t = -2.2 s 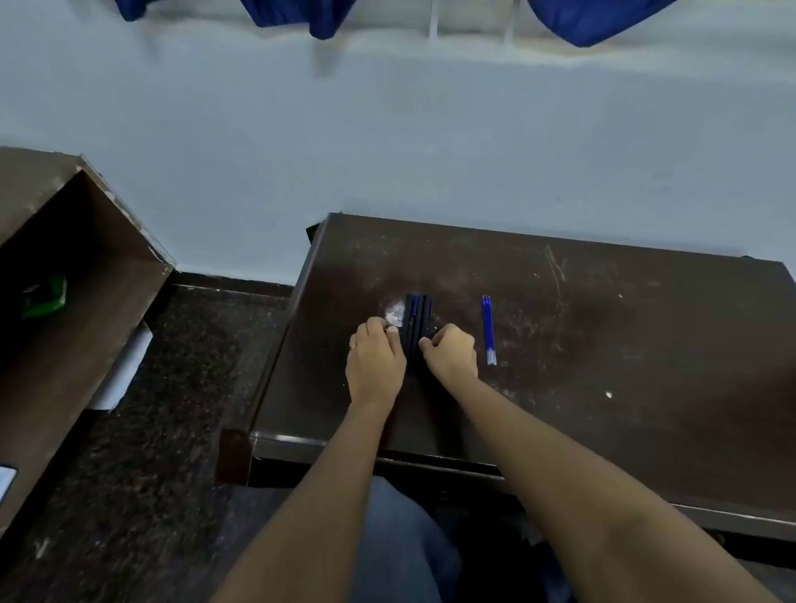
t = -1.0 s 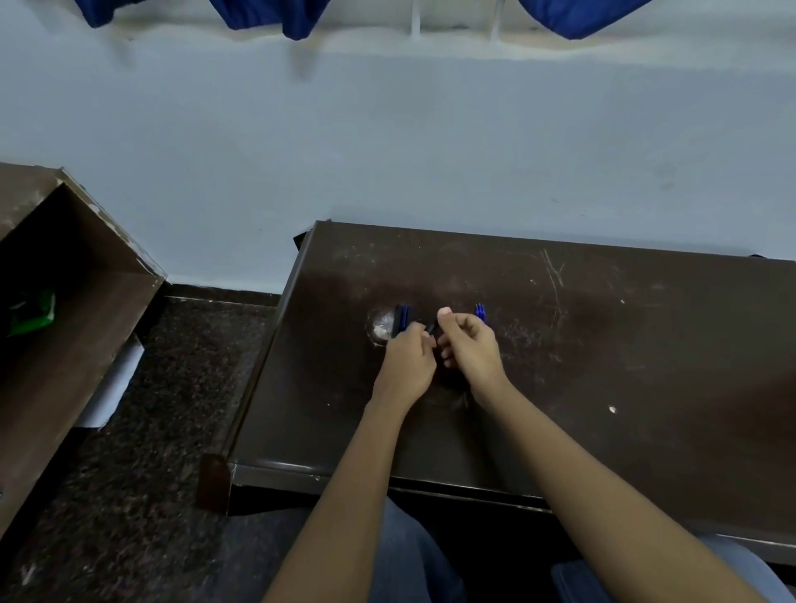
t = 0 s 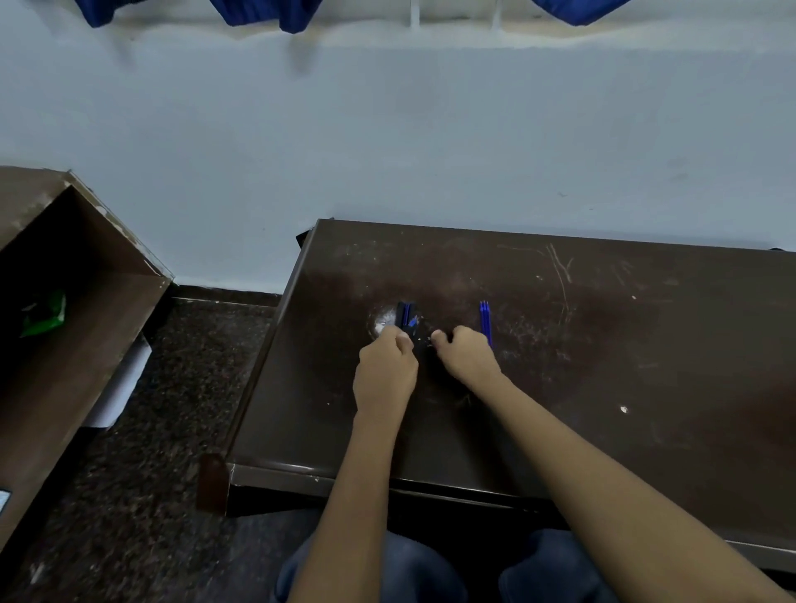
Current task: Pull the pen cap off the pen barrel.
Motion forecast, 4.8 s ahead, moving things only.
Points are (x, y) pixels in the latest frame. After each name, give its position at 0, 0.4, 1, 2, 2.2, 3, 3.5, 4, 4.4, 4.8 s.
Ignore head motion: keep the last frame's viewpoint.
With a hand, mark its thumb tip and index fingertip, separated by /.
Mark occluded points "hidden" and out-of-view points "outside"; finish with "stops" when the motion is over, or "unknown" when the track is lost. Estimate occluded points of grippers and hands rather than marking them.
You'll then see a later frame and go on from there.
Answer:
black pen barrel: (418, 331) (410, 323) hidden hidden (425, 299) hidden hidden (399, 310) hidden hidden
black pen grip with blue tip: (412, 327) (415, 309) (428, 298) (436, 280) (435, 280) (434, 280) (428, 278) (458, 293) (430, 341) (434, 344)
left hand: (396, 333)/(406, 339) (404, 326)/(416, 332) (411, 309)/(418, 334) (425, 293)/(430, 299) (426, 293)/(430, 296) (418, 291)/(428, 297) (407, 291)/(416, 300) (388, 308)/(408, 314) (392, 303)/(410, 306) (400, 304)/(412, 307)
right hand: (433, 330)/(442, 347) (417, 333)/(437, 340) (420, 296)/(422, 298) (427, 276)/(422, 279) (434, 284)/(421, 269) (427, 286)/(417, 270) (420, 278)/(412, 269) (457, 294)/(453, 283) (438, 336)/(432, 335) (422, 305)/(409, 301)

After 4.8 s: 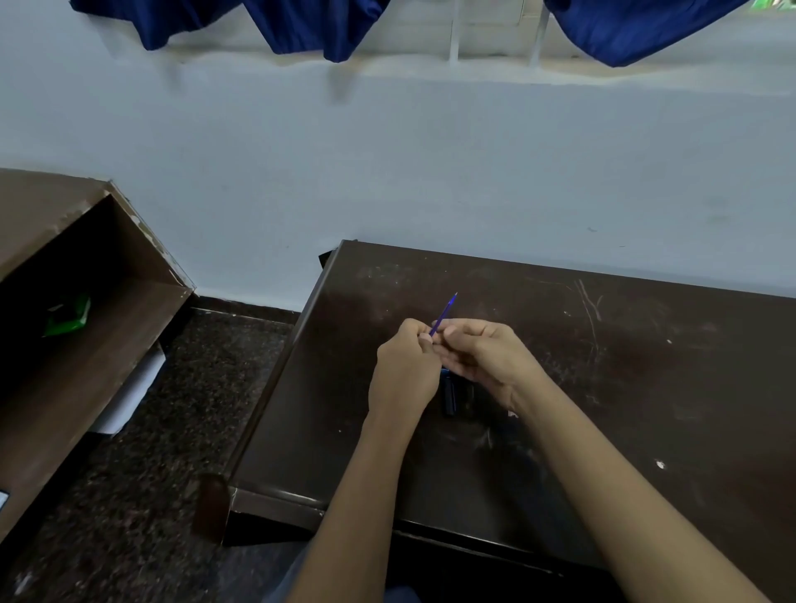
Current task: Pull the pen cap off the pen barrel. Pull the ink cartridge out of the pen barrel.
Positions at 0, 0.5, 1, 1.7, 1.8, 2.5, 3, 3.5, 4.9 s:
black pen barrel: hidden hidden hidden hidden hidden hidden hidden (448, 331) (433, 323)
black pen grip with blue tip: (448, 372) (448, 372) (448, 372) (448, 372) (448, 372) (448, 372) (448, 372) (448, 372) (457, 355)
blue ink cartridge: (443, 315) (486, 298) (443, 305) (443, 305) (444, 306) (451, 306) stops
blue ink cartridge: hidden hidden hidden hidden hidden (513, 373) (514, 378) (506, 289) (461, 291)
left hand: (423, 331)/(434, 335) (433, 354)/(445, 349) (430, 345)/(444, 345) (432, 343)/(441, 344) (431, 338)/(442, 343) (433, 331)/(436, 329) (435, 339)/(440, 345) (439, 331)/(461, 347) (424, 319)/(448, 332)
right hand: (445, 333)/(431, 329) (485, 294)/(468, 282) (461, 306)/(447, 304) (455, 308)/(447, 303) (456, 308)/(446, 303) (505, 370)/(516, 380) (503, 376)/(527, 384) (501, 290)/(490, 295) (468, 362)/(463, 352)

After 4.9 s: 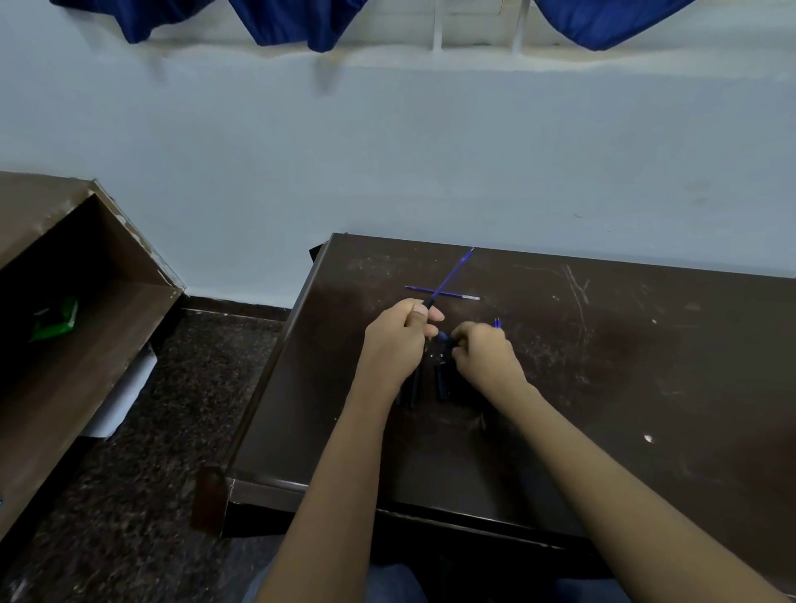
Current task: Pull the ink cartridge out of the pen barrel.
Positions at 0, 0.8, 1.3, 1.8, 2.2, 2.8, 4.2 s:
black pen barrel: (425, 307) (440, 305) (444, 310) (444, 313) (450, 311) (451, 312) (464, 316)
black pen grip with blue tip: (450, 341) (549, 273) (533, 266) (531, 266) (500, 279) (492, 283) (504, 286)
blue ink cartridge: (451, 275) (472, 280) (475, 289) (477, 290) (471, 297) hidden hidden
left hand: (416, 304)/(441, 315) (448, 301)/(463, 299) (449, 305)/(462, 301) (448, 307)/(463, 302) (452, 301)/(466, 310) (446, 302)/(466, 322) (458, 309)/(464, 323)
right hand: (461, 347)/(456, 339) (528, 276)/(529, 265) (515, 273)/(513, 261) (512, 273)/(510, 262) (487, 287)/(481, 276) (479, 293)/(471, 282) (487, 296)/(482, 284)

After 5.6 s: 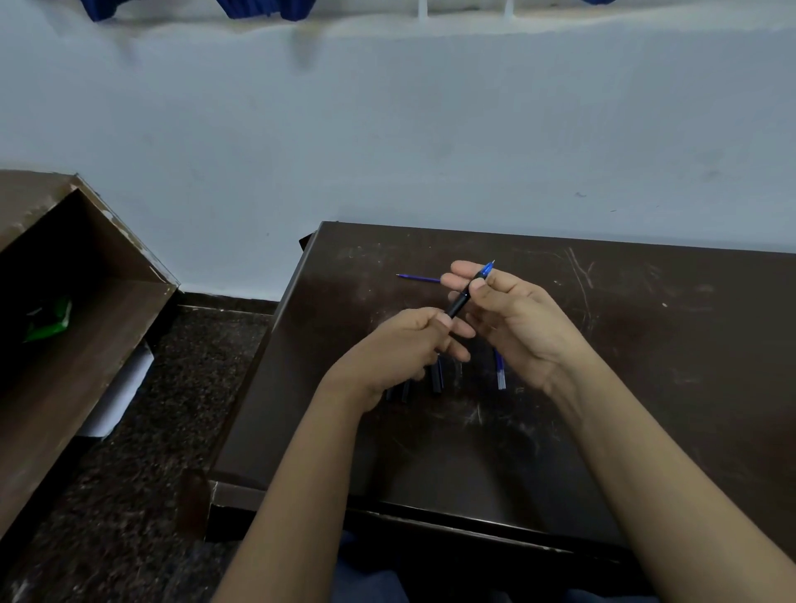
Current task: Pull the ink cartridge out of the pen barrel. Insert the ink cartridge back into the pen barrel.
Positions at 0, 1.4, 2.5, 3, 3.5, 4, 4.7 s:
black pen barrel: (449, 316) (410, 319) (436, 322) (441, 316) (442, 336) (455, 339) hidden
dark pen cap with blue clip: (438, 377) (485, 291) (470, 292) (467, 289) (452, 300) (451, 317) (454, 310)
black pen grip with blue tip: (478, 280) (445, 293) hidden hidden hidden hidden hidden
left hand: (448, 315)/(473, 333) (412, 320)/(425, 326) (440, 321)/(451, 325) (441, 317)/(449, 331) (433, 356)/(444, 338) (392, 330)/(399, 318) (387, 334)/(395, 314)
right hand: (468, 285)/(450, 270) (476, 310)/(489, 274) (446, 304)/(469, 274) (445, 300)/(471, 268) (441, 325)/(458, 309) (457, 341)/(457, 345) (426, 330)/(436, 326)

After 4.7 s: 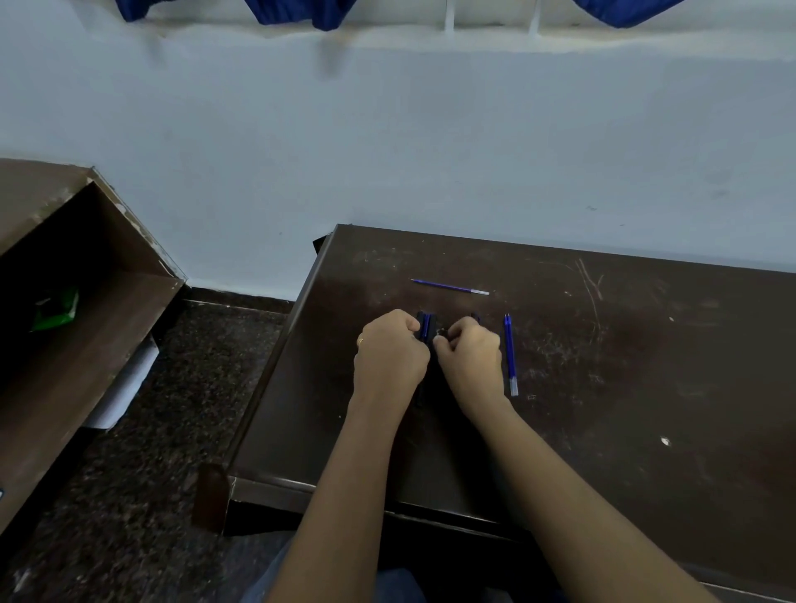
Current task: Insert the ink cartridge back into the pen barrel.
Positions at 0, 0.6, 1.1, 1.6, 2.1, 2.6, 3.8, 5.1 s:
black pen barrel: hidden (430, 343) (418, 323) (428, 321) (427, 322) (393, 318) (423, 335) (432, 319)
dark pen cap with blue clip: (429, 324) (435, 315) (426, 304) (450, 305) (453, 305) (493, 298) (445, 380) (445, 380)
black pen grip with blue tip: hidden hidden hidden hidden hidden (403, 304) (447, 317) (455, 298)
left hand: (408, 340)/(415, 320) (405, 317)/(410, 321) (413, 310)/(419, 324) (426, 318)/(436, 331) (434, 318)/(439, 327) (395, 312)/(398, 327) (430, 332)/(436, 349) (428, 303)/(424, 325)
right hand: (441, 336)/(450, 332) (427, 340)/(438, 348) (420, 331)/(409, 347) (434, 304)/(430, 323) (437, 304)/(430, 315) (486, 291)/(481, 295) (428, 310)/(436, 332) (450, 303)/(434, 287)

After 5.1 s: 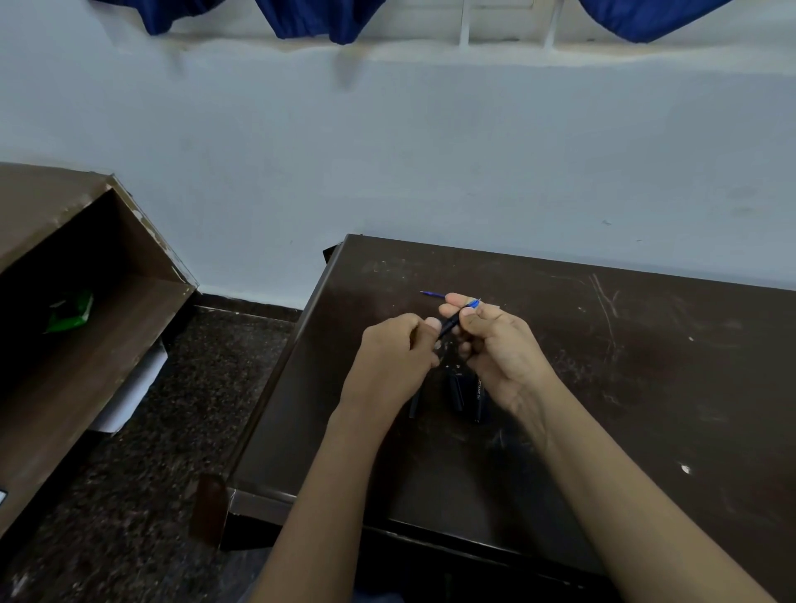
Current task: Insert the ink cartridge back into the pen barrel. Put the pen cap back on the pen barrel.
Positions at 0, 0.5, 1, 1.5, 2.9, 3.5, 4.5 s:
black pen barrel: (442, 332) (429, 339) (439, 331) (438, 337) (419, 338) stops
black pen grip with blue tip: (465, 311) (462, 313) (463, 314) (465, 313) (455, 375) (467, 393) (467, 393)
left hand: (437, 315)/(433, 338) (441, 338)/(431, 328) (432, 330)/(436, 329) (427, 326)/(443, 337) (404, 326)/(424, 324) (410, 335)/(429, 326) (406, 336)/(420, 331)
right hand: (460, 316)/(444, 299) (459, 322)/(441, 302) (458, 322)/(441, 303) (460, 320)/(443, 301) (448, 381)/(458, 372) (428, 329)/(423, 336) (467, 308)/(455, 308)

